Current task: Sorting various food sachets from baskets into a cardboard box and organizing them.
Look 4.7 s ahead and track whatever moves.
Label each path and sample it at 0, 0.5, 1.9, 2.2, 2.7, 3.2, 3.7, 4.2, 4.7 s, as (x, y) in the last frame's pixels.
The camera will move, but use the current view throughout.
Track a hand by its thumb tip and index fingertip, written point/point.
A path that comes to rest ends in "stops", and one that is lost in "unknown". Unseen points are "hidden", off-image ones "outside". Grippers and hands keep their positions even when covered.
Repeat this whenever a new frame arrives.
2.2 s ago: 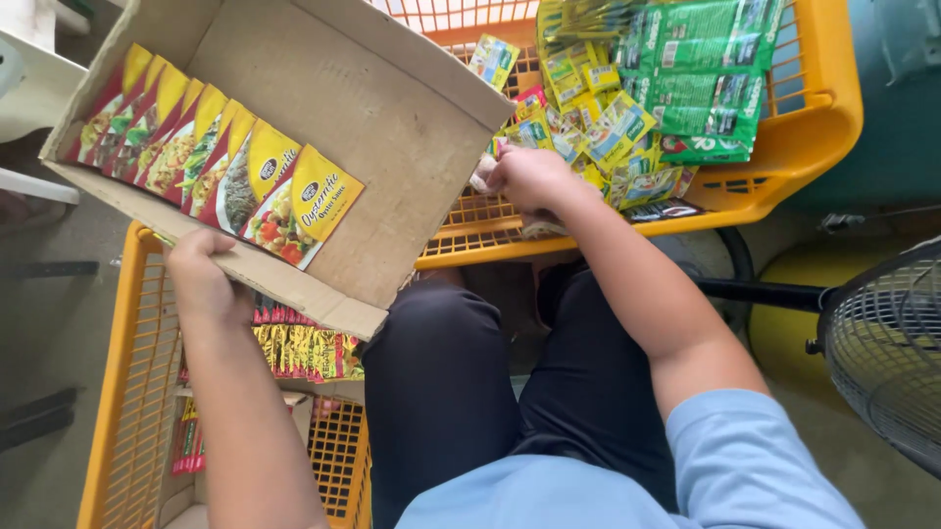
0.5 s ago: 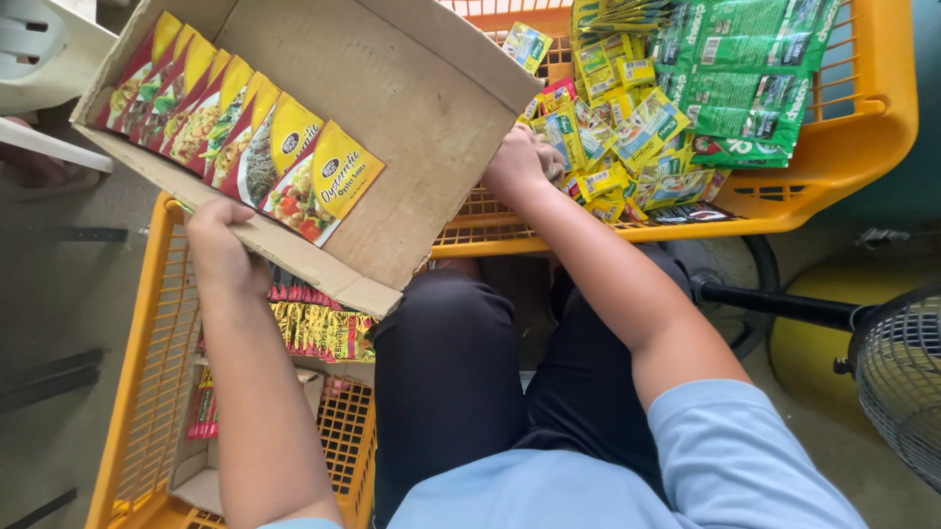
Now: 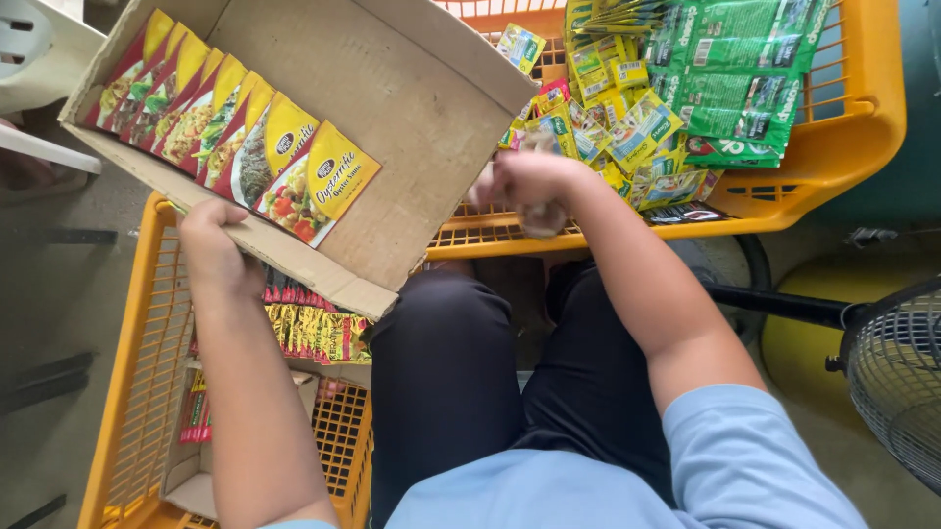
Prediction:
cardboard box of oyster sauce sachets: (306, 129) (302, 130) (227, 141) (229, 144) (207, 149) (221, 135) (186, 129) (197, 144) (232, 133)
beige star-patterned cloth: (532, 198) (573, 190) (658, 105) (658, 105) (658, 105) (658, 105) (669, 111) (433, 47) (527, 193)
yellow and blue Knorr sachet: (553, 132) (553, 132) (553, 68) (551, 63) (547, 52) stops
left hand: (230, 209)/(233, 208) (229, 208)/(234, 204) (143, 237)/(155, 225) (146, 238)/(160, 225) (112, 246)/(122, 236) (135, 236)/(137, 217) (121, 247)/(124, 225) (106, 256)/(105, 227) (145, 224)/(151, 207)
right hand: (514, 198)/(491, 203) (558, 210)/(561, 199) (513, 130)/(501, 102) (541, 89)/(542, 85) (467, 108)/(459, 96) (560, 62)/(532, 17) (686, 143)/(683, 102) (429, 40)/(437, 14) (523, 191)/(510, 168)

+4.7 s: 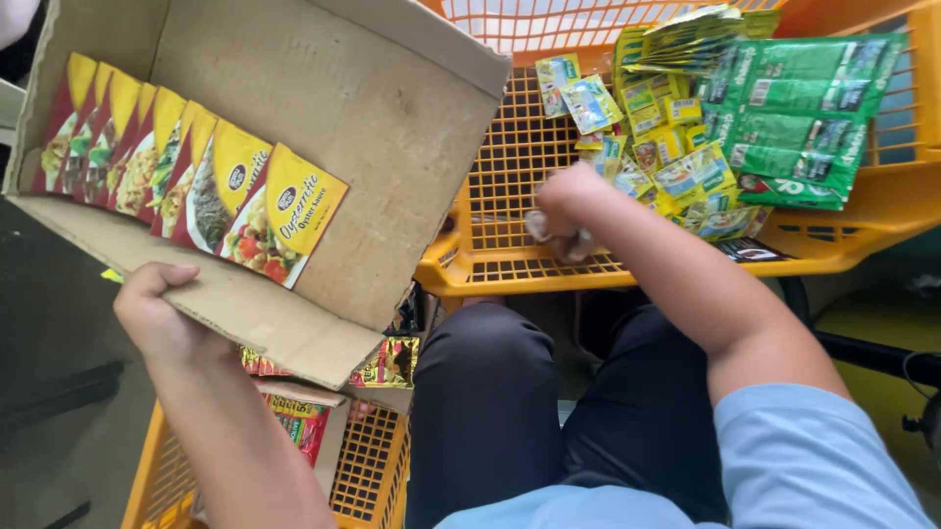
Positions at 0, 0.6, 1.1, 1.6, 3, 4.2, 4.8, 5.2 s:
cardboard box of oyster sauce sachets: (272, 173) (390, 175) (435, 162) (461, 126) (524, 156) (393, 217) (397, 221) (400, 222)
beige star-patterned cloth: (559, 232) hidden hidden hidden hidden (764, 176) (760, 231) (732, 222)
yellow and blue Knorr sachet strip: (694, 173) (694, 173) (694, 173) hidden (725, 194) hidden (720, 131) (724, 128)
left hand: (181, 266)/(188, 247) (267, 256)/(281, 233) (302, 243)/(311, 241) (326, 171)/(311, 145) (417, 124)/(402, 95) (279, 204)/(279, 180) (284, 205)/(282, 181) (286, 206)/(287, 181)
right hand: (555, 233)/(543, 207) (555, 138)/(540, 88) (556, 170)/(542, 141) (620, 137)/(624, 111) (626, 174)/(633, 176) (781, 120)/(797, 75) (748, 178)/(769, 167) (707, 195)/(727, 155)

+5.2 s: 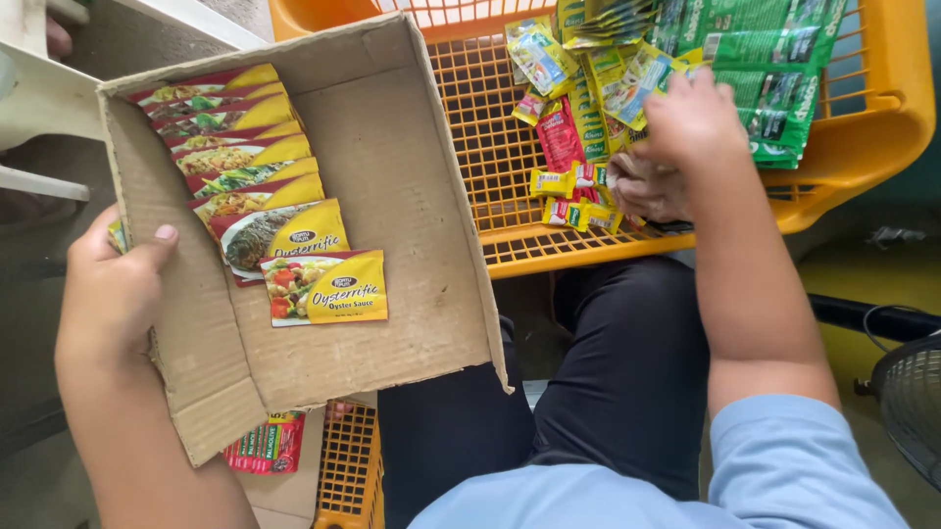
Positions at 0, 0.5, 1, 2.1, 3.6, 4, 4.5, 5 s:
cardboard box of oyster sauce sachets: (309, 228) (330, 228) (340, 234) (345, 228) (347, 223) (342, 227) (347, 227) (360, 209)
beige star-patterned cloth: (650, 188) (675, 145) stops
yellow and blue Knorr sachet: (529, 44) (517, 36) (494, 54) hidden hidden hidden hidden hidden
long red sachet: (560, 138) (560, 138) (560, 138) (560, 138) (560, 138) (560, 138) (547, 128) (537, 134)
left hand: (172, 230)/(170, 201) (189, 232)/(181, 200) (207, 224)/(200, 190) (212, 220)/(205, 186) (214, 213)/(209, 180) (210, 212)/(204, 180) (214, 213)/(208, 178) (224, 210)/(216, 172)
right hand: (637, 158)/(654, 113) (511, 80)/(491, 45) (497, 76)/(494, 67) (523, 112)/(508, 104) unknown

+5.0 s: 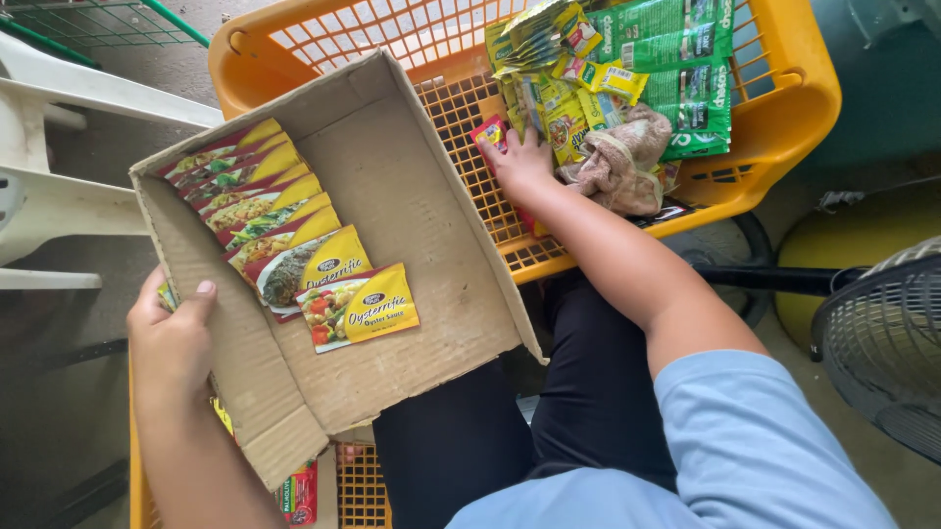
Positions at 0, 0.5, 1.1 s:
cardboard box of oyster sauce sachets: (341, 262) (367, 253) (431, 170)
beige star-patterned cloth: (623, 165) (623, 165) (601, 206)
long red sachet: (503, 165) (498, 156) (542, 143)
yellow bouillon cube strip: (617, 81) (617, 81) (592, 113)
left hand: (210, 284)/(199, 249) (230, 282)/(213, 246) (321, 177)/(297, 151)
right hand: (503, 166)/(481, 132) (497, 145)/(500, 77) (534, 157)/(548, 86)

